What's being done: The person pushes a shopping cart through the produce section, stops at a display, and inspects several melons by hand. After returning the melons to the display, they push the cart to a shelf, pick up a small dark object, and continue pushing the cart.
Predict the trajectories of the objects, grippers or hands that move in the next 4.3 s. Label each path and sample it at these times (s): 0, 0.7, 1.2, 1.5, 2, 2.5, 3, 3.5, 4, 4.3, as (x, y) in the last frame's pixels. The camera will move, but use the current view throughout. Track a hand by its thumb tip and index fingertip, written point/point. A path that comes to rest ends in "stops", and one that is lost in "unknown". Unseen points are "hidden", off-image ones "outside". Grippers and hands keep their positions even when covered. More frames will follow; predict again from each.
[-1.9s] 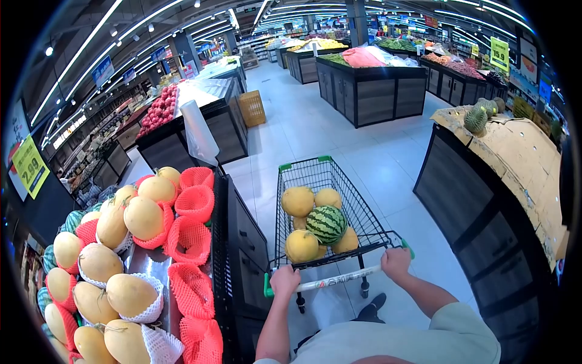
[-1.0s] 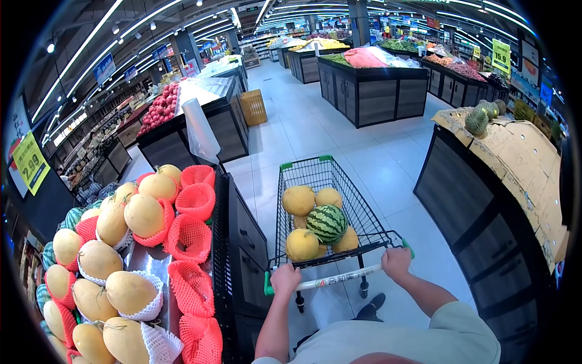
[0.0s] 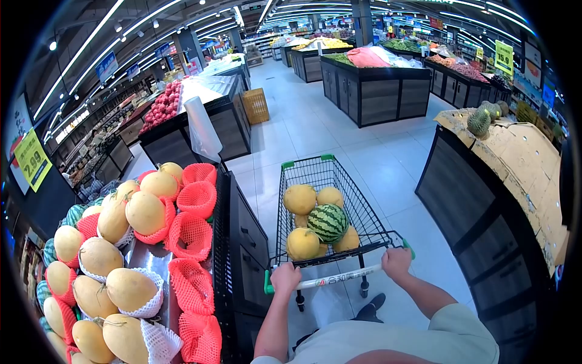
left hand: (299, 268)/(293, 271) (299, 268)/(292, 271) (299, 268)/(293, 271) (299, 268)/(292, 271) (299, 269)/(294, 272) (300, 268)/(294, 272) (328, 271)/(319, 274) (334, 290)/(328, 277) (331, 301)/(328, 281) (342, 316)/(344, 290)
right hand: (386, 254)/(388, 259) (386, 254)/(388, 259) (386, 254)/(388, 259) (386, 254)/(388, 259) (387, 254)/(390, 259) (387, 252)/(391, 257) (397, 240)/(400, 244) (351, 260)/(356, 260) (349, 265)/(356, 269) (361, 273)/(367, 274)

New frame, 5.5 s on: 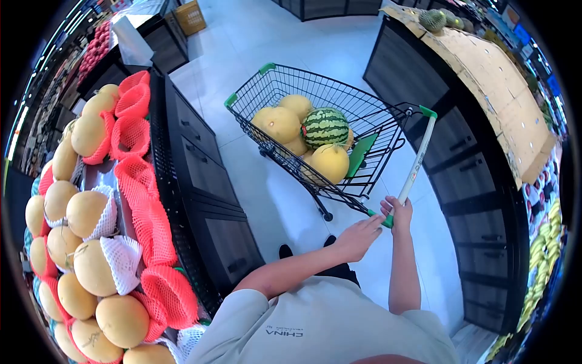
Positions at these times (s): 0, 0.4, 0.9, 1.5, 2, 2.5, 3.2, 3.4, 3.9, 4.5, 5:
shopping cart with green trim: (327, 138) (338, 150) (361, 178) (386, 205) (392, 216) stops
large yellow melon: (281, 125) (281, 125) (281, 125) (281, 125) (281, 125) (281, 125) (281, 125) (379, 207) (377, 204) (387, 179) (307, 240)
left hand: (364, 242)/(376, 231) (272, 248)/(271, 242) (269, 257)/(269, 254) (274, 252)/(274, 253) (270, 250)/(270, 251) (263, 233)/(262, 234) (346, 201)/(342, 195) (353, 195)/(343, 194) (364, 193)/(355, 200) unknown
right hand: (396, 196)/(402, 192) (403, 226)/(407, 221) (414, 268)/(419, 259) (428, 303)/(433, 293) (431, 313)/(436, 312) (421, 291)/(428, 291) (381, 230)/(380, 234) (381, 218)/(369, 221) (386, 211)/(370, 209) (396, 192)/(387, 178) (335, 218)/(318, 202)

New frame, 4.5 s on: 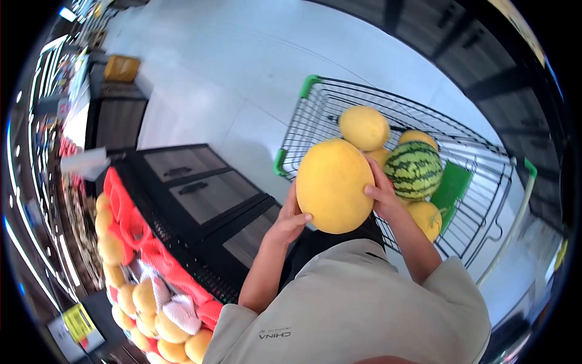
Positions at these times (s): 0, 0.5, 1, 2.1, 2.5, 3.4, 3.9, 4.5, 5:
large yellow melon: (335, 186) (258, 288) (250, 362) outside outside outside outside outside outside
right hand: (365, 187)/(357, 158) (283, 260)/(273, 236) (251, 347)/(243, 327) (231, 347)/(242, 350) (240, 360)/(253, 360) (270, 363)/outside (265, 363)/(266, 357) outside outside

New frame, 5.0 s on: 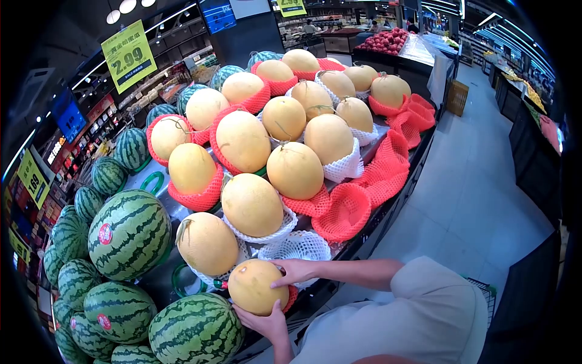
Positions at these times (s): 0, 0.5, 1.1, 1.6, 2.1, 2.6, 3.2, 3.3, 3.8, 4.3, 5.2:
left hand: (277, 304)/(233, 305) (280, 295)/(252, 284) unknown
right hand: (271, 289)/(263, 265) (286, 233)/(275, 219) (344, 275)/(296, 215) (320, 234)/(316, 215) (304, 276)/(299, 259) (277, 292)/(266, 261) (317, 269)/(316, 262) (337, 268)/(340, 269) (356, 292)/(367, 271) (424, 314)/(424, 310) (435, 345)/(435, 344)

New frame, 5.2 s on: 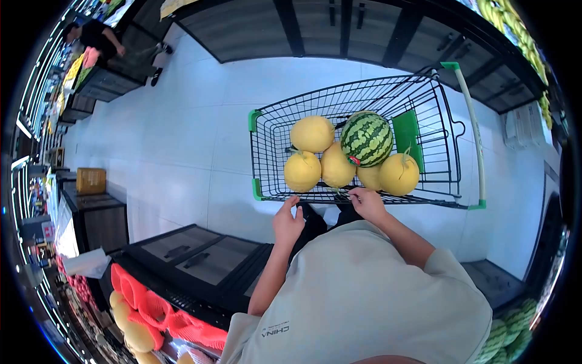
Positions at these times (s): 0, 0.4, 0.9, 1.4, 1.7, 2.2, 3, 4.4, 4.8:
yellow melon with stem: (399, 174) (399, 174) (399, 174) (401, 171) (400, 171) (399, 171) (399, 172) (411, 164) (403, 180)
left hand: (298, 209)/(293, 198) (296, 216)/(297, 205) (354, 194)/(350, 172) (397, 184)/(382, 169) (398, 183)/(379, 176) (399, 178)/(386, 170) (404, 178)/(385, 172) (417, 181)/(396, 159) (412, 194)/(373, 172)
right hand: (353, 198)/(350, 195) (358, 200)/(361, 200) (422, 174)/(424, 171) (404, 152)/(401, 155) (400, 149)/(400, 152) (395, 160)/(397, 153) (396, 146)/(395, 153) (404, 136)/(401, 148) (399, 138)/(390, 154)

